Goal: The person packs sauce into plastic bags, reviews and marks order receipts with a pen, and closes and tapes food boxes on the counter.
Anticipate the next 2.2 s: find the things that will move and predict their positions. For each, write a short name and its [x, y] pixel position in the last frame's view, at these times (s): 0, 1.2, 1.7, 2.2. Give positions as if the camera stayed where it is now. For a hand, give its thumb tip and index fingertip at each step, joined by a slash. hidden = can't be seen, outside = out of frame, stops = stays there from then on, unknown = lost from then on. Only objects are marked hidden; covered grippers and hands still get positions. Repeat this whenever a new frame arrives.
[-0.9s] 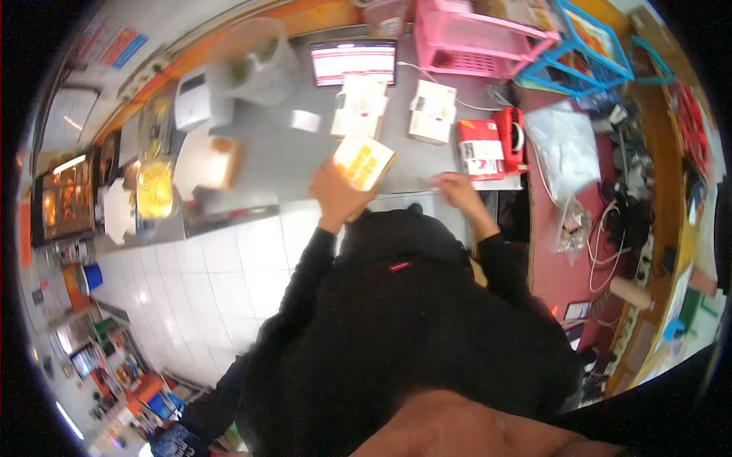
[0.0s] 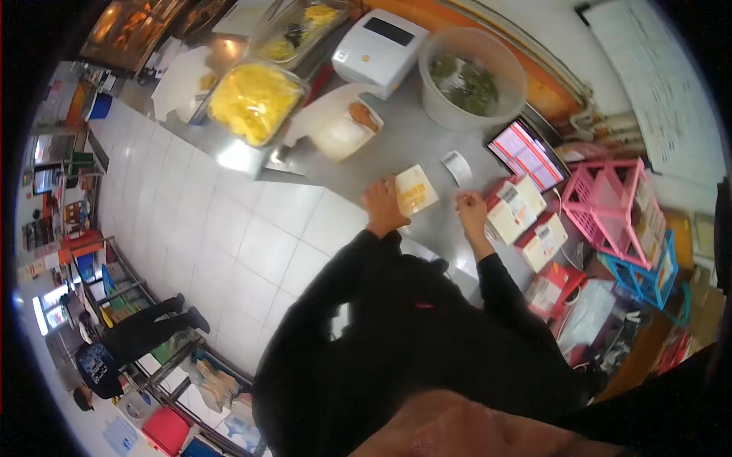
cream and yellow fried chicken box: [344, 126] [398, 195] stops
left hand: [410, 215]/[394, 179] [357, 191]/[340, 173] [368, 201]/[367, 195] [372, 194]/[373, 193]
right hand: [453, 196]/[453, 195] [444, 161]/[453, 141] [426, 191]/[427, 172] [424, 176]/[424, 177]

